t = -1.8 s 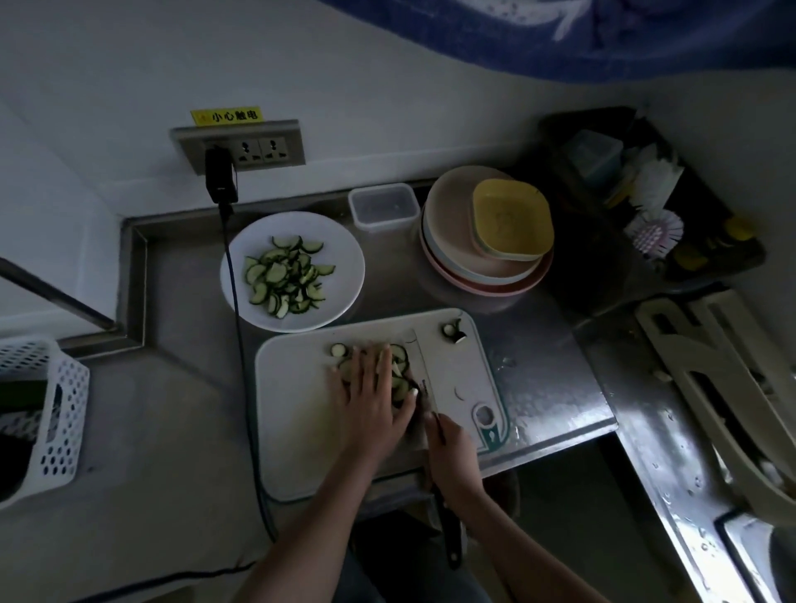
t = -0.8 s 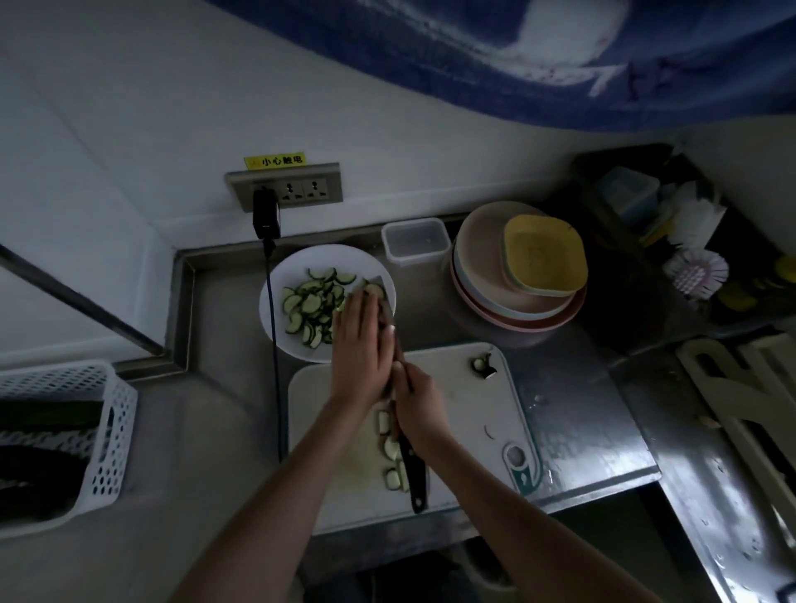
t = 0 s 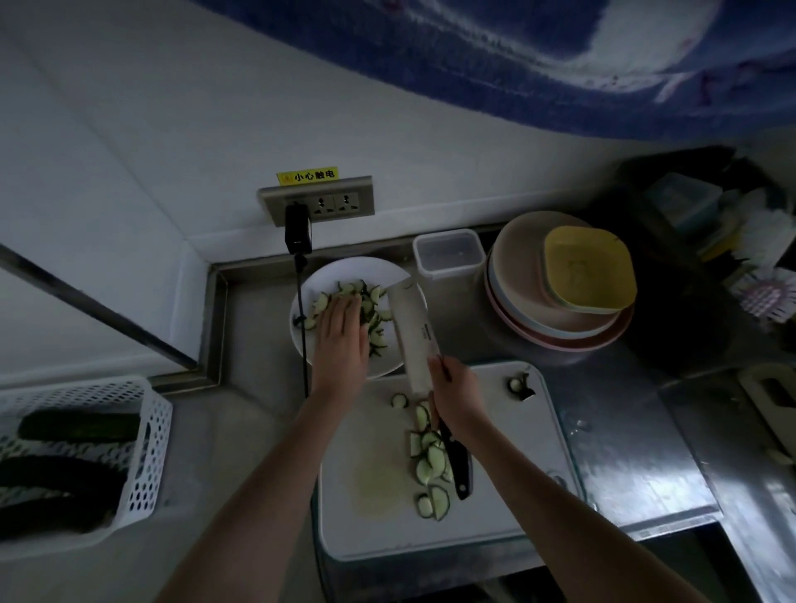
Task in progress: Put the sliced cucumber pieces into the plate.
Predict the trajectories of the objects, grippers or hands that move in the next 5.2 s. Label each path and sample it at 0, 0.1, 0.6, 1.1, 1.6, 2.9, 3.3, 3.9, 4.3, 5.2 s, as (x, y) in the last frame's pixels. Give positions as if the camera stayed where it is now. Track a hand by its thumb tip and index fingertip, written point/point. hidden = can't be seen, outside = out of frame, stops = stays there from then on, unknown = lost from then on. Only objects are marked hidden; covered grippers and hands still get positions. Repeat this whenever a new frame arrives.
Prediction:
cleaver with black handle: (417, 342) (436, 349) (511, 486) (464, 523) (449, 451) (401, 332) (403, 328) (456, 367) (463, 451) (432, 450)
bunch of cucumber slices: (430, 460) (430, 460) (430, 460) (433, 460) (438, 442) (370, 323) (361, 317) (355, 327) stops
few small cucumber slices: hidden hidden hidden hidden hidden (397, 443) (397, 443) (397, 443) (410, 453) (420, 468)
left hand: (361, 324)/(355, 308) (369, 358)/(364, 335) (427, 425)/(415, 388) (427, 407)/(432, 385) (443, 441)/(447, 408) (376, 314)/(368, 290) (375, 335)/(369, 312) (394, 410)/(377, 369) (400, 471)/(397, 453) (436, 434)/(408, 400)
right hand: (430, 354)/(426, 378) (451, 363)/(448, 389) (521, 522)/(505, 547) (442, 555)/(425, 560) (415, 483)/(400, 479) (406, 359)/(398, 375) (411, 347)/(403, 365) (470, 395)/(466, 418) (474, 482)/(470, 510) (431, 503)/(414, 517)

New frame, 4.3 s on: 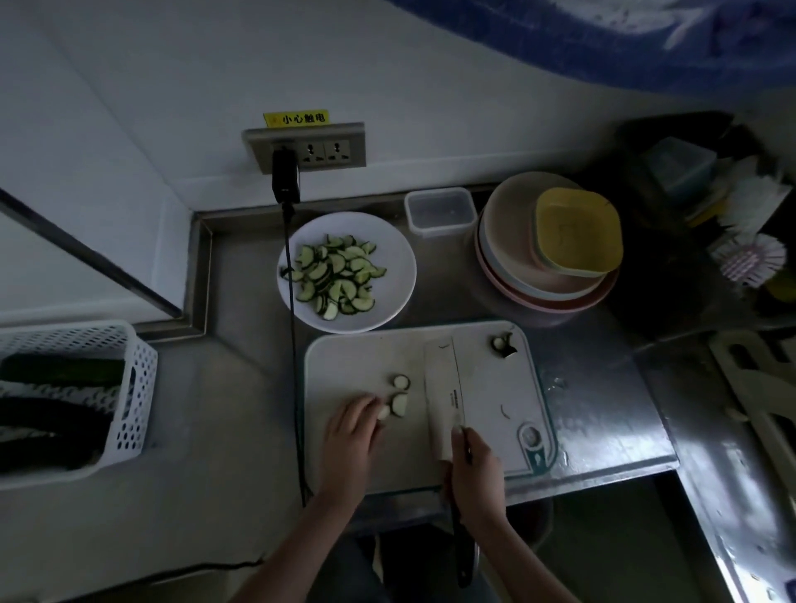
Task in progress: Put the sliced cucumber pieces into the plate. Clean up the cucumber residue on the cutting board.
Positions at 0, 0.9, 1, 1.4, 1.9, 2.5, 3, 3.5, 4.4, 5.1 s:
cleaver with black handle: (445, 403) (416, 401) (420, 381) (390, 301) (386, 295) (419, 309) (505, 355) (500, 374) (525, 366) (509, 386)
few small cucumber slices: (394, 399) (403, 412) (408, 389) (367, 286) (353, 285) (353, 285) hidden hidden hidden hidden
cucumber end scraps: (502, 344) (502, 344) (502, 344) (502, 344) (502, 344) (502, 344) (502, 344) (502, 344) (502, 344) (507, 391)
left hand: (384, 420)/(382, 405) (420, 386)/(393, 354) (423, 365)/(398, 330) (376, 272)/(371, 247) (309, 300)/(275, 284) (321, 304)/(295, 276) (349, 295)/(326, 271) (334, 272)/(314, 249) (364, 411)/(305, 376) (412, 503)/(359, 392)
right hand: (454, 432)/(449, 456) (413, 449)/(396, 461) (414, 428)/(398, 443) (396, 322)/(381, 344) (397, 313)/(392, 331) (432, 336)/(427, 357) (515, 387)/(508, 406) (511, 405)/(505, 428) (534, 397)/(533, 378) (558, 433)/(539, 389)

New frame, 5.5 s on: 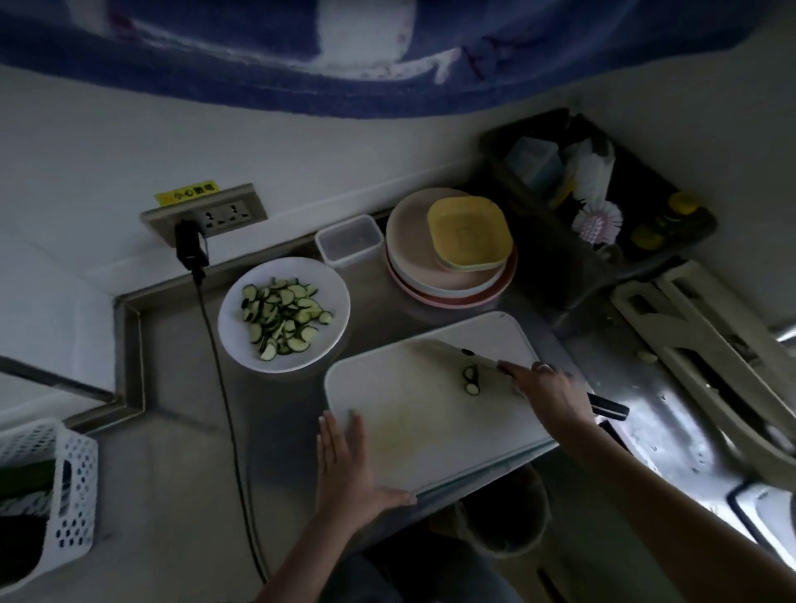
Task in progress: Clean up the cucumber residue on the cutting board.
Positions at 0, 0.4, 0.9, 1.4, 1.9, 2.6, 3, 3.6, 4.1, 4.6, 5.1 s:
cleaver with black handle: (473, 357) (518, 370) (527, 376) (547, 385) (446, 374) (526, 360) (552, 400) (573, 436) (560, 409) (610, 467) (591, 423)
cucumber end scraps: (471, 380) (517, 386) (517, 386) (517, 386) (517, 386) (517, 386) (586, 412) hidden hidden hidden hidden
left hand: (418, 491)/(347, 404) (426, 448)/(375, 391) (458, 347)/(493, 359) (490, 364)/(480, 329) (392, 400)/(396, 371) (422, 468)/(398, 410) (430, 446)/(411, 385) (427, 440)/(407, 379) stops
right hand: (521, 379)/(498, 351) (559, 385)/(543, 372) (554, 413)/(570, 436) (554, 423)/(555, 441) (449, 409)/(450, 411) (566, 365)/(551, 356) (614, 403)/(586, 393) (636, 440)/(610, 428) (611, 426)/(597, 412) (694, 460)/(652, 446) (660, 441)/(626, 425)

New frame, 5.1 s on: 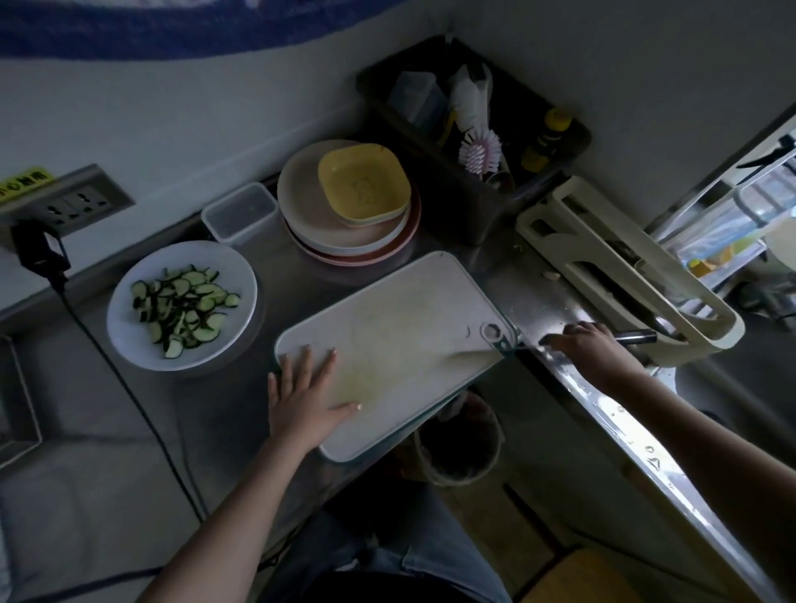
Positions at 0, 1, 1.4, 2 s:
cleaver with black handle: (510, 348) (404, 345) (352, 343) (320, 376)
left hand: (358, 399)/(331, 345) (292, 429)/(253, 370) (267, 453)/(224, 393) (259, 459)/(208, 425)
right hand: (567, 350)/(539, 343) (444, 367)/(443, 363) (409, 357)/(383, 336) (356, 387)/(338, 355)

